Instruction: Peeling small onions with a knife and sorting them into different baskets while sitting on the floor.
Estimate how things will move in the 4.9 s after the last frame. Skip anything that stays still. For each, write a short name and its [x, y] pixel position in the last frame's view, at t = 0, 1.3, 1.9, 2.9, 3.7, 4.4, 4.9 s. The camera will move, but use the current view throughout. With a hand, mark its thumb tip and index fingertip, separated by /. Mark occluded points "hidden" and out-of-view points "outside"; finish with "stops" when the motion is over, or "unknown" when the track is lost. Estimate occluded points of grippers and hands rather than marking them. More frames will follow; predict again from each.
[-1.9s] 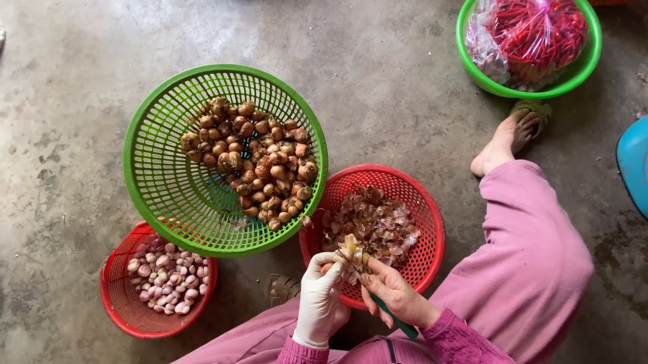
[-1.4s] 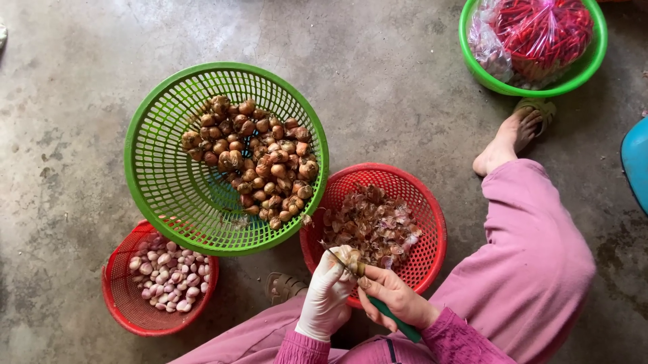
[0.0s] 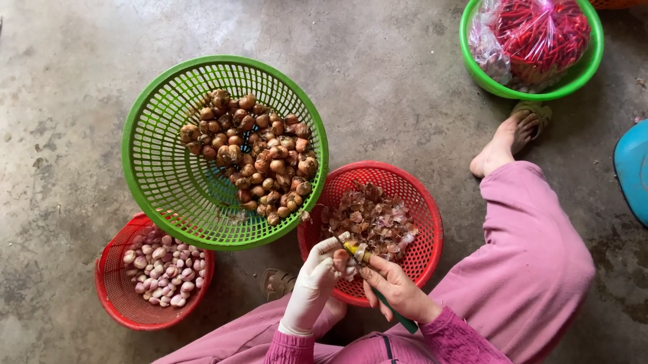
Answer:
green-handled knife: [376, 288] [376, 291] [378, 288] [389, 269] [379, 290] [374, 290] [371, 287]
left hand: [333, 261]/[338, 239] [348, 264]/[348, 249] [341, 263]/[344, 249] [314, 250]/[315, 242] [345, 263]/[341, 246] stops
right hand: [366, 273]/[350, 259] [370, 273]/[351, 253] [371, 273]/[351, 260] [387, 256]/[377, 261] [369, 272]/[350, 250] [365, 278]/[347, 264] [364, 277]/[352, 279]

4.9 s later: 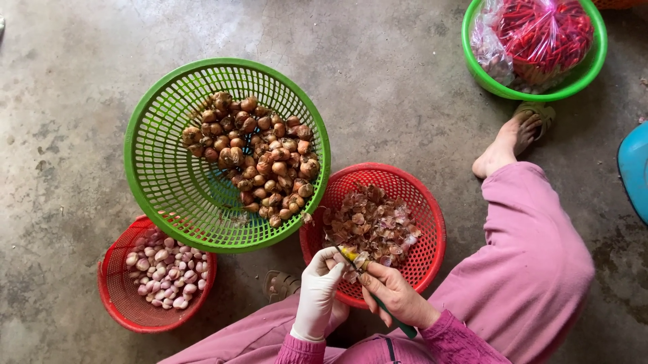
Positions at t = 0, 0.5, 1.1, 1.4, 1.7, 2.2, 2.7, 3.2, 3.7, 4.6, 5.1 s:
green-handled knife: [372, 289] [365, 284] [358, 293] [367, 291] [365, 288] [375, 292] [370, 297] stops
small shallot: [339, 260] [332, 263] [321, 262] [337, 263] [335, 264] [350, 266] [336, 260] [336, 264] [338, 264] [336, 259] [343, 266]
left hand: [344, 264]/[341, 252] [322, 255]/[323, 244] [321, 268]/[323, 242] [337, 270]/[334, 251] [338, 269]/[334, 254] [351, 272]/[348, 258] [335, 268]/[337, 248] [333, 273]/[333, 256] [338, 271]/[339, 257] [338, 270]/[333, 250] [341, 270]/[337, 260]
right hand: [364, 279]/[353, 281] [356, 282]/[350, 274] [355, 291]/[342, 272] [358, 283]/[346, 274] [358, 285]/[349, 279] [365, 271]/[354, 256] [359, 286]/[341, 273] [361, 288]/[343, 274] [362, 284]/[343, 267] [365, 281]/[346, 270] [365, 280]/[344, 263]

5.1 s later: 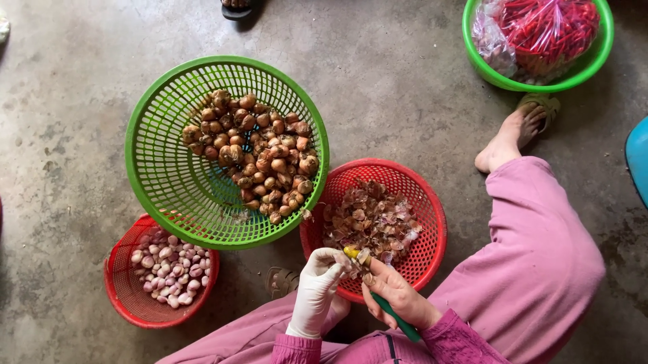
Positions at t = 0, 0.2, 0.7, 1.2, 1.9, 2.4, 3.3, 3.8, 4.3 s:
green-handled knife: [375, 294] [372, 297] [376, 297] [379, 292] [372, 294] [444, 297] [401, 287] [401, 293] [387, 299]
small shallot: hidden hidden hidden hidden hidden hidden [375, 243] [366, 264] [359, 262]
left hand: [342, 265]/[338, 256] [343, 268]/[336, 258] [346, 268]/[341, 261] [343, 267]/[343, 258] [339, 273]/[335, 258] [234, 277]/[222, 252] [374, 250]/[370, 231] [362, 270]/[362, 255] [353, 269]/[355, 251]
right hand: [366, 276]/[346, 259] [362, 283]/[345, 268] [368, 282]/[346, 265] [372, 273]/[361, 276] [365, 288]/[349, 283] [439, 278]/[429, 245] [397, 279]/[389, 248] [397, 280]/[376, 265] [382, 287]/[366, 270]

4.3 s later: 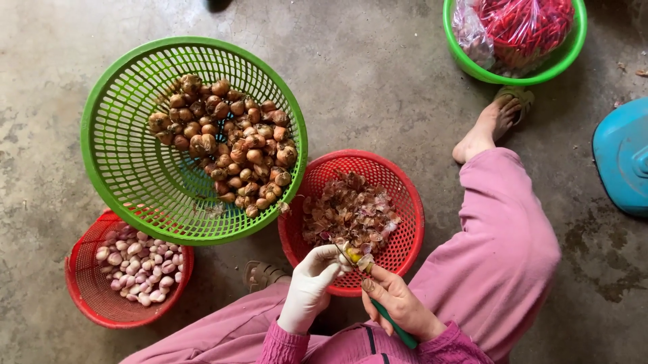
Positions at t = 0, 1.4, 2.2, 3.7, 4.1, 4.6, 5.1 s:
left hand: [338, 268]/[338, 249] [342, 264]/[339, 250] [348, 270]/[347, 261] [346, 267]/[346, 254] [336, 260]/[343, 256] [346, 266]/[344, 255] [339, 262]/[340, 251]
right hand: [368, 285]/[351, 268] [365, 284]/[350, 270] [361, 280]/[355, 254] [364, 285]/[356, 263] [366, 283]/[352, 263] [366, 284]/[354, 258] [371, 283]/[358, 261]

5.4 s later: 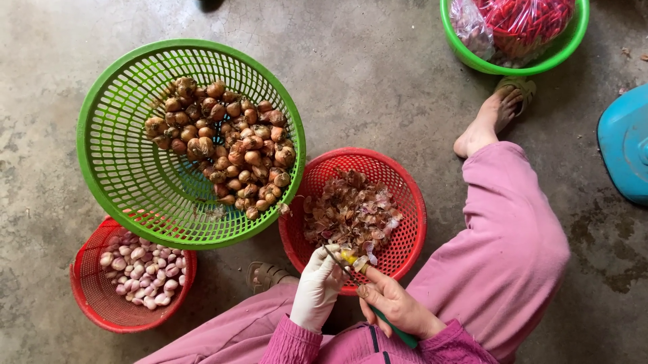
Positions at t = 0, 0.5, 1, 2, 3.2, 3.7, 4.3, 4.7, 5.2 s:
green-handled knife: [367, 296] [368, 295] [371, 295] [369, 294] [343, 290] [346, 292] stops
small shallot: [336, 257] [339, 260] [342, 259] [341, 263] [310, 261] stops
left hand: [331, 258]/[333, 248] [335, 262]/[335, 256] [342, 266]/[339, 255] [341, 266]/[336, 257] [306, 267]/[306, 254] stops
right hand: [361, 289]/[345, 270] [361, 286]/[347, 273] [364, 283]/[349, 260] [361, 279]/[346, 263] [337, 284]/[323, 263] stops

